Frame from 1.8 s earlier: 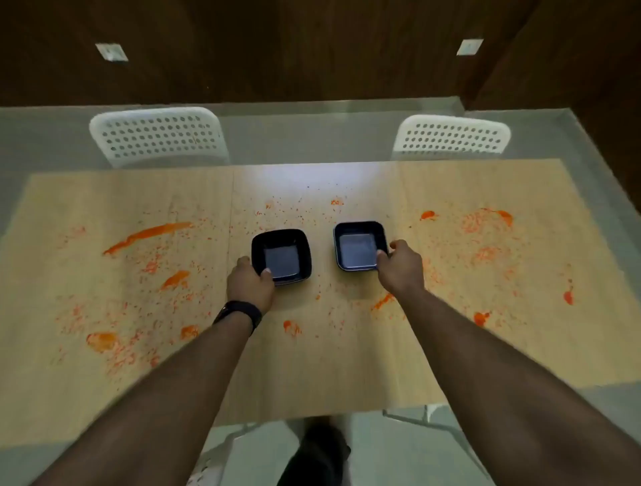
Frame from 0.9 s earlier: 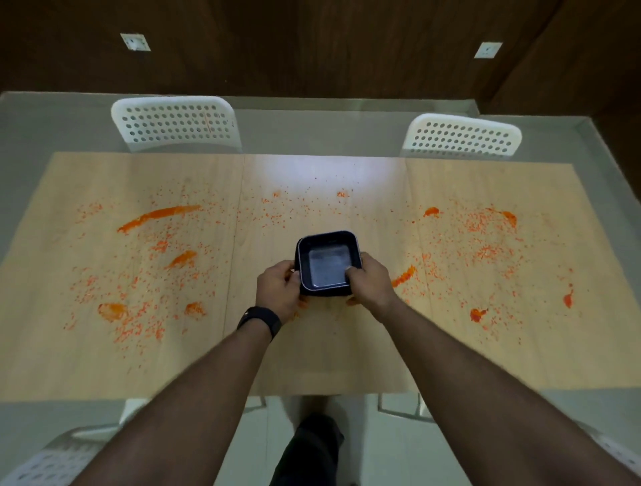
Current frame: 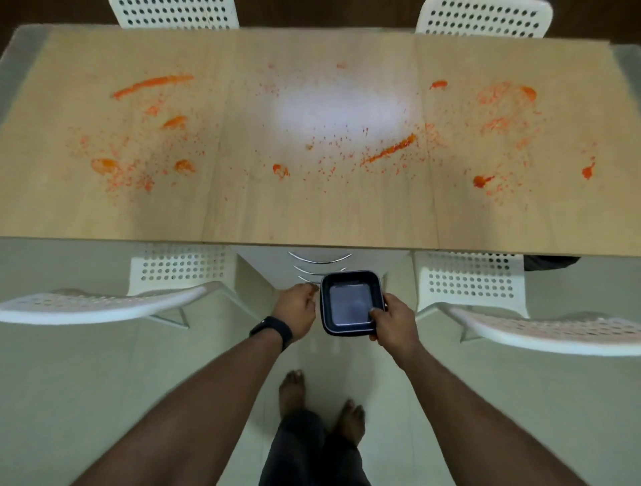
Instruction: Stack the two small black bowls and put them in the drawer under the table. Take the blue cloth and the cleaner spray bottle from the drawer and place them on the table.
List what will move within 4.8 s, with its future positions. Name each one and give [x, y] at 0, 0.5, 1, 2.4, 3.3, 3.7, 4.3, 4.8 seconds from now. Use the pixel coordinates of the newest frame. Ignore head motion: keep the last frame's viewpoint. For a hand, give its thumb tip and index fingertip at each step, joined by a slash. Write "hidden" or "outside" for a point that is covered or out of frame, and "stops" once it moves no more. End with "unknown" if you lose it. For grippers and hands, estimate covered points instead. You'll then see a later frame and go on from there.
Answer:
small black square bowl: [352, 332] [354, 326] [336, 317] hidden hidden hidden hidden hidden
small black square bowl: [352, 302] [355, 301] [337, 292] hidden hidden hidden hidden hidden
white drawer with metal handle: [320, 271] [324, 272] [315, 315] [322, 270] hidden hidden hidden hidden
white drawer with metal handle: [320, 255] [320, 255] [320, 255] [320, 255] [320, 257] [312, 301] [317, 311] [318, 320]
folded blue cloth: hidden hidden hidden hidden hidden [356, 275] [341, 296] [356, 244]
left hand: [307, 300]/[315, 291] [315, 296]/[320, 267] [292, 307]/[296, 330] [271, 260]/[290, 263] [302, 269]/[298, 254] [308, 309]/[305, 279] [311, 323]/[307, 275] [319, 327]/[306, 258]
right hand: [379, 315]/[372, 308] [375, 313]/[370, 308] [359, 304]/[357, 303] [372, 274]/[366, 279] [325, 300]/[319, 273] [327, 311]/[319, 310] [356, 296]/[357, 289] [355, 248]/[361, 242]

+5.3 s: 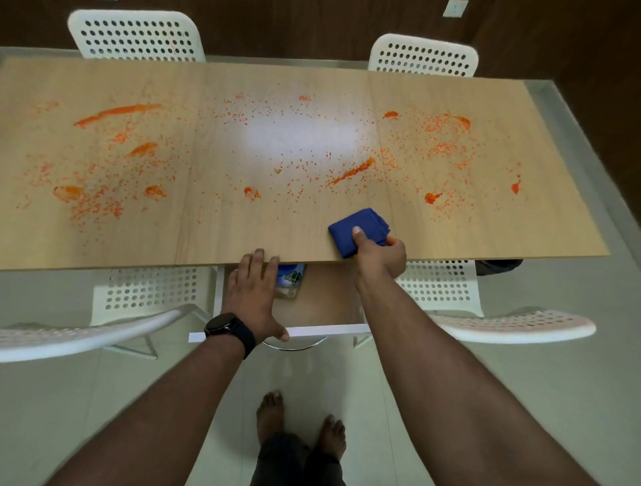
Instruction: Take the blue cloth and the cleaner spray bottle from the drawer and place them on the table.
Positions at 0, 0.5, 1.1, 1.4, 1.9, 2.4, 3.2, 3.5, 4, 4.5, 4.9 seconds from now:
white drawer with metal handle: [306, 319] [306, 319] [306, 319] [306, 319] [306, 319] [306, 319] [306, 319] [306, 319] [292, 304] [295, 279] [294, 272]
clear spray bottle with blue nozzle: [289, 278] [280, 279] [282, 293] [289, 306] [300, 327] [289, 307] [252, 200] stops
left hand: [297, 335]/[272, 249] [283, 330]/[235, 254] [281, 346]/[223, 267] [283, 353]/[221, 273] [274, 368]/[201, 291] [273, 365]/[187, 293] [271, 323]/[215, 251] [267, 313]/[223, 260] [255, 296]/[205, 318] [245, 269]/[240, 270] [252, 266]/[249, 259]
right hand: [359, 227]/[378, 237] [302, 275]/[311, 281] [268, 306]/[287, 298] [289, 324]/[292, 317] [318, 349]/[318, 330] [313, 341]/[307, 316] [248, 236]/[263, 205] [271, 254]/[293, 220] [351, 291]/[346, 292] [364, 264]/[362, 264] [358, 268]/[361, 249]

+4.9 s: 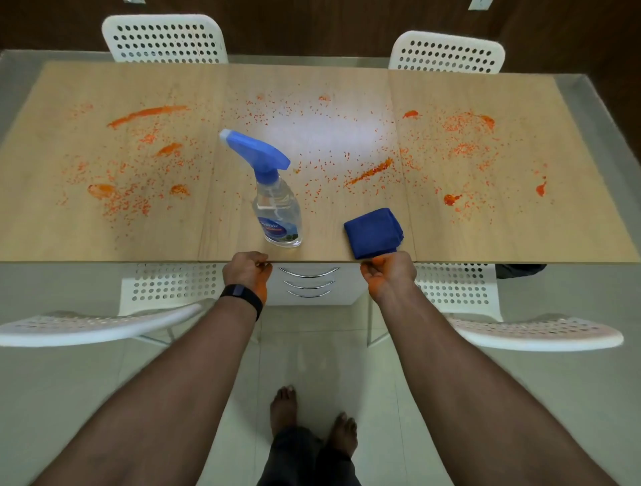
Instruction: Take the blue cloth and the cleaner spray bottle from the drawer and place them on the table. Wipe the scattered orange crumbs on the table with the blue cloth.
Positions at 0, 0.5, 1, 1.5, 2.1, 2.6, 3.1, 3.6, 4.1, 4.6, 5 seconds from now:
folded blue cloth: [374, 233] [372, 232] [360, 247] [177, 274] [48, 229] [41, 195] outside [40, 201] [43, 215] [23, 205] [87, 151]
left hand: [270, 264]/[267, 257] [281, 268]/[269, 260] [281, 287]/[268, 253] [134, 270]/[142, 266] outside/[4, 244] [12, 227]/[28, 173] outside/[27, 166] outside/[25, 166] [11, 205]/[31, 149] [1, 194]/[33, 130] outside/[48, 122]
right hand: [374, 269]/[377, 251] [378, 239]/[406, 242] [356, 257]/[365, 254] [148, 293]/[166, 269] [10, 216]/[29, 215] [15, 196]/[23, 177] outside outside/[33, 200] outside/[28, 212] outside/[7, 200] [56, 164]/[80, 146]

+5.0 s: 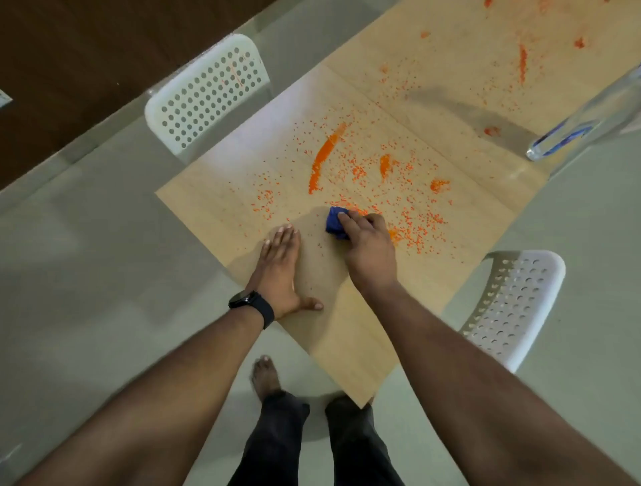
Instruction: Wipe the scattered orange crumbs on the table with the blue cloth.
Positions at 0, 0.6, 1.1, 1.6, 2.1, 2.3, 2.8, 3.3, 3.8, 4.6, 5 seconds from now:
folded blue cloth: [339, 221] [330, 226] [290, 272] [286, 240] [305, 198] [257, 228] [286, 192] [259, 209] [212, 225] [222, 186] [204, 176]
left hand: [330, 302]/[291, 225] [301, 304]/[286, 217] [279, 279]/[264, 202] [259, 279]/[259, 191] [248, 271]/[249, 183] [239, 263]/[236, 177] [231, 252]/[232, 167] [214, 239]/[234, 158] [201, 223]/[228, 150] [173, 212]/[214, 136] [186, 197]/[219, 127]
right hand: [358, 244]/[345, 218] [337, 250]/[332, 229] [292, 296]/[290, 274] [297, 269]/[297, 239] [311, 224]/[313, 199] [267, 259]/[268, 228] [295, 220]/[297, 192] [253, 233]/[261, 214] [204, 248]/[216, 228] [214, 210]/[225, 190] [198, 201]/[212, 177]

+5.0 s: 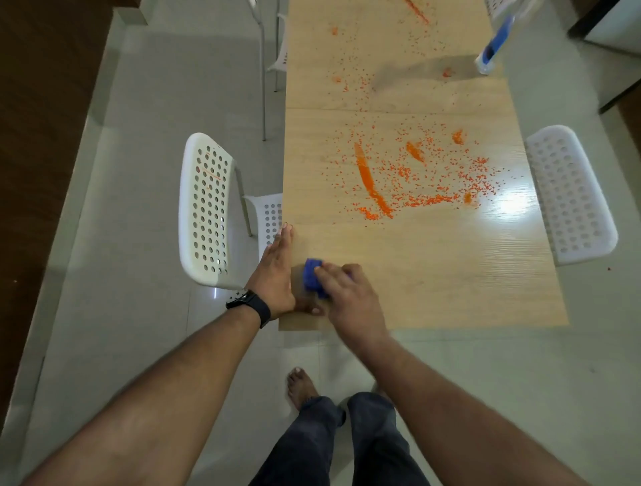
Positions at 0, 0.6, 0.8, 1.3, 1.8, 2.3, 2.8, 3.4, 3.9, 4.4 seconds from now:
folded blue cloth: [314, 276] [327, 227] [303, 282] [340, 218] [339, 247] [312, 275] [350, 266] [354, 247] [357, 203] [352, 158]
left hand: [324, 305]/[286, 226] [321, 303]/[284, 211] [309, 286]/[287, 214] [296, 261]/[281, 218] [295, 251]/[295, 221] [293, 243]/[294, 225] [330, 260]/[306, 215] [343, 254]/[313, 195] [359, 238]/[307, 180] [351, 216]/[305, 150]
right hand: [331, 300]/[323, 270] [348, 248]/[334, 218] [315, 310]/[305, 282] [362, 241]/[349, 210] [358, 271]/[346, 243] [332, 296]/[318, 273] [367, 290]/[355, 270] [374, 267]/[357, 249] [382, 218]/[363, 200] [370, 178]/[359, 155]

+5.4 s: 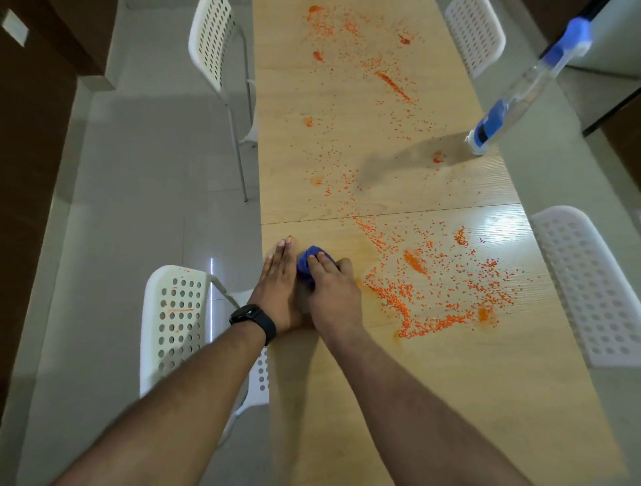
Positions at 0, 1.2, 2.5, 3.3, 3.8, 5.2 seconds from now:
folded blue cloth: [309, 262] [353, 221] [401, 303] [447, 303] [487, 318] [517, 268]
scattered orange crumbs: [431, 291] [444, 283] [440, 274] [447, 270] [440, 267] [448, 265]
left hand: [329, 310]/[287, 234] [334, 325]/[282, 243] [387, 378]/[344, 292] [460, 381]/[406, 329] [502, 369]/[432, 322] [544, 313]/[492, 317]
right hand: [319, 278]/[315, 255] [375, 246]/[364, 213] [424, 327]/[407, 298] [470, 308]/[446, 292] [515, 332]/[485, 319] [538, 262]/[512, 263]

